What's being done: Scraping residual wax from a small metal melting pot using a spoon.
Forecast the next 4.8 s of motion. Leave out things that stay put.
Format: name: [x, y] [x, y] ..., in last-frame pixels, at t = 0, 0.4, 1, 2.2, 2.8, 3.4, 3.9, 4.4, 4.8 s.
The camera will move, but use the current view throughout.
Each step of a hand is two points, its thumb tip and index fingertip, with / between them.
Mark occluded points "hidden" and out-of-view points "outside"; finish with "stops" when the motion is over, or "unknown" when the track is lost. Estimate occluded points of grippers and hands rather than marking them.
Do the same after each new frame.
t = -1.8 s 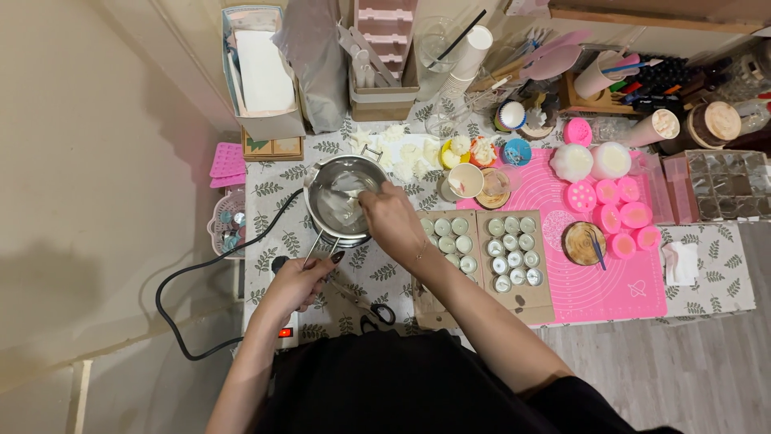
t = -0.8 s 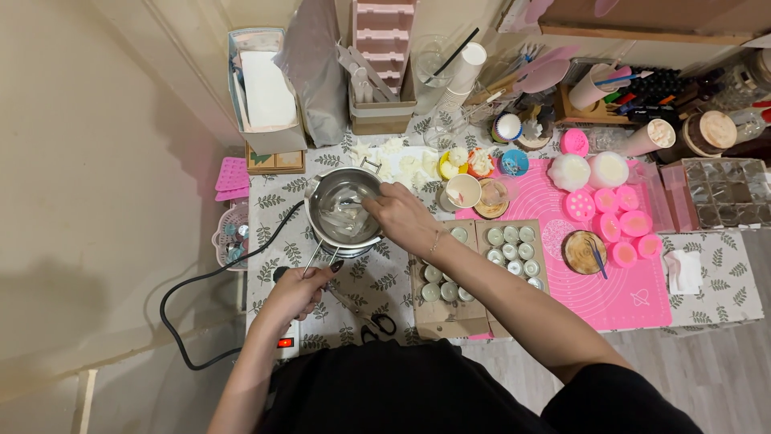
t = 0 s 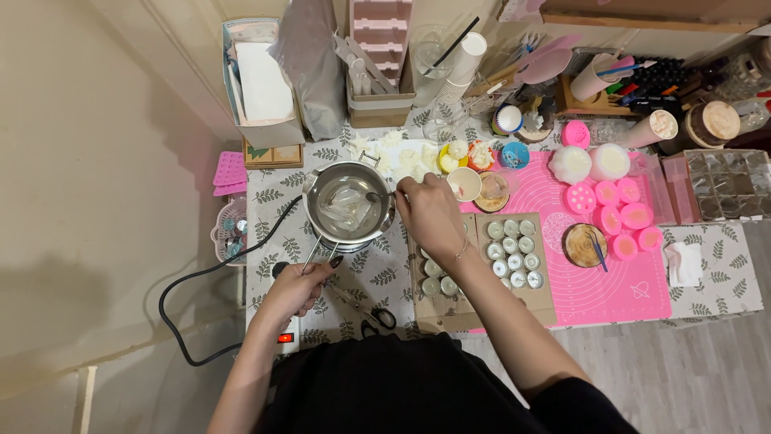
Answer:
small metal spoon: [382, 195] [388, 202] [377, 210] [364, 188] [361, 210] [359, 212] [368, 212] [372, 199] [373, 197]
right hand: [398, 195]/[401, 193] [408, 203]/[409, 200] [389, 208]/[391, 208] [370, 183]/[369, 178] [372, 213]/[366, 207] [373, 210]/[368, 205] [378, 212]/[373, 209] [383, 200]/[380, 194] [383, 197]/[379, 194]

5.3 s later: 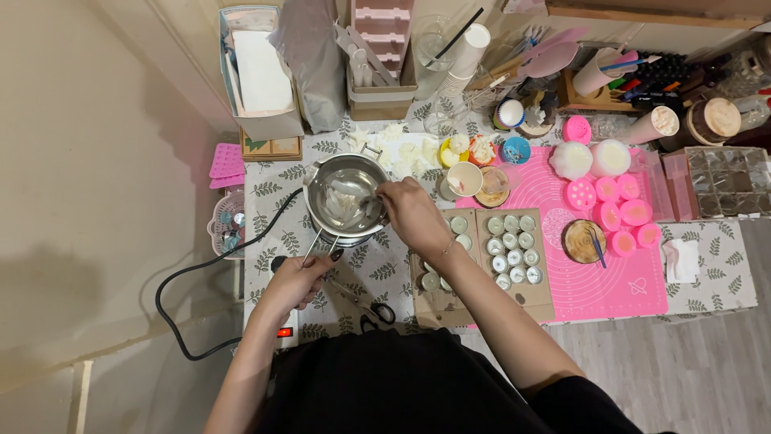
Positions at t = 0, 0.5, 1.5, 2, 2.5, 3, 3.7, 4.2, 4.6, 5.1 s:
small metal spoon: [372, 199] [361, 188] [356, 188] [353, 198] [353, 199] [353, 201] [353, 203] [351, 202] [351, 208] [357, 203]
right hand: [385, 199]/[379, 193] [374, 193]/[369, 186] [385, 202]/[363, 184] [380, 206]/[360, 190] [378, 207]/[357, 192] [381, 205]/[359, 190] [379, 210]/[357, 193] [378, 211]/[356, 196] [375, 216]/[355, 201] [378, 214]/[360, 203]

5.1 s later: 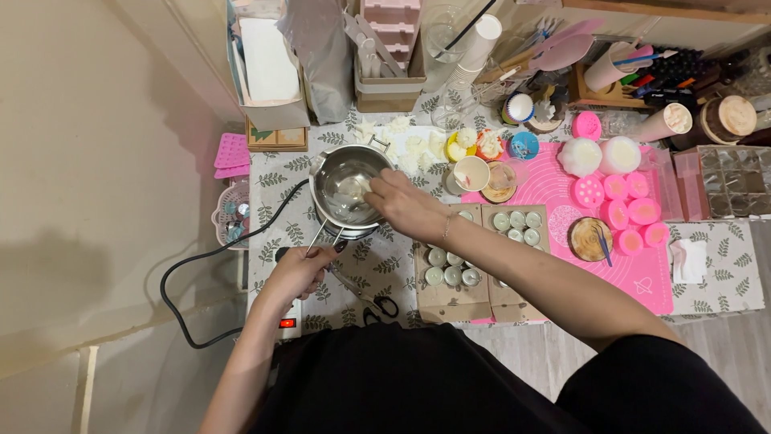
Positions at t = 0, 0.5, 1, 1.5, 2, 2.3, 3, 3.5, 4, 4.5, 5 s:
small metal spoon: [364, 195] [350, 207] [383, 190] [403, 190] [391, 186] [381, 174] [371, 183] [369, 186] [368, 191] [361, 189] [359, 196]
right hand: [385, 207]/[367, 195] [365, 206]/[367, 206] [401, 183]/[399, 183] [431, 196]/[432, 198] [421, 200]/[415, 191] [406, 188]/[401, 175] [397, 202]/[383, 182] [399, 201]/[380, 186] [401, 204]/[379, 185] [393, 205]/[373, 187] [388, 207]/[366, 190]

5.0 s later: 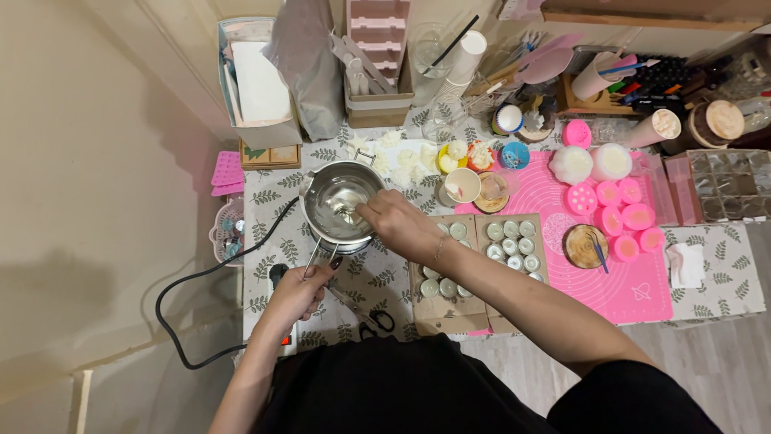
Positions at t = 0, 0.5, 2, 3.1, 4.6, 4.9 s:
small metal spoon: [351, 211] [348, 213] [361, 206] [369, 190] [375, 198] [365, 220]
right hand: [380, 221]/[358, 205] [382, 222]/[359, 207] [388, 221]/[377, 205] [386, 195]/[384, 189] [387, 192]/[384, 184] [375, 209]/[373, 201]

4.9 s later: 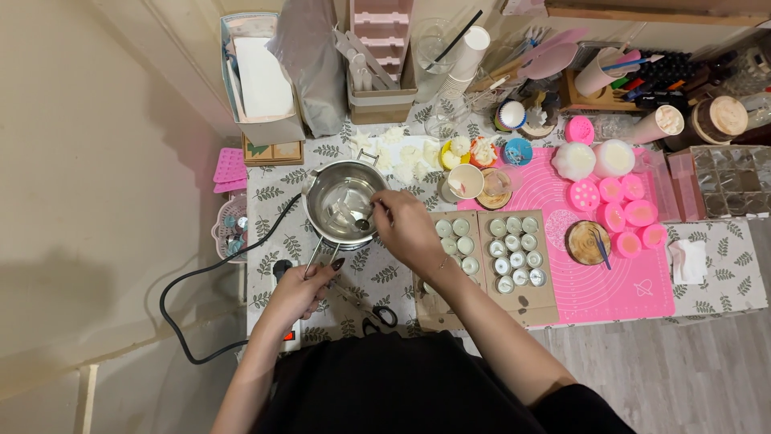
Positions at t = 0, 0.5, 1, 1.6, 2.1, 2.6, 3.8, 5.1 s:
small metal spoon: [366, 219] [357, 199] [379, 206] [338, 196] [355, 192] [362, 214] [344, 201] [361, 183]
right hand: [376, 208]/[374, 200] [371, 207]/[361, 196] [389, 201]/[387, 195] [359, 206]/[351, 195] [365, 198]/[357, 189] [367, 217]/[365, 210] [359, 196]/[351, 190] [377, 188]/[370, 182]

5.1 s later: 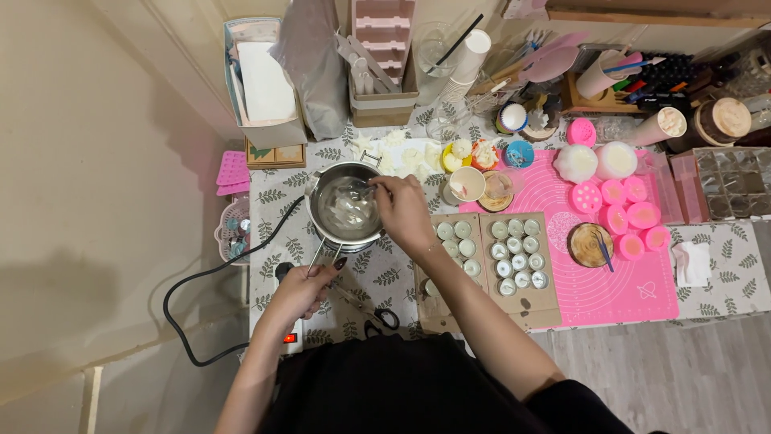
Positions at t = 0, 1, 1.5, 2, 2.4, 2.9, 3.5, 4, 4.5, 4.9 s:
small metal spoon: [365, 184] [345, 197] [369, 215] [369, 215] [355, 185] [360, 221] [344, 195] [380, 192] [356, 206] [353, 189]
right hand: [380, 189]/[373, 183] [363, 203]/[353, 195] [382, 215]/[373, 213] [384, 214]/[377, 210] [367, 190]/[359, 184] [372, 222]/[365, 217] [356, 196]/[347, 190] [387, 200]/[383, 188] [367, 216]/[362, 209] [364, 196]/[356, 187]

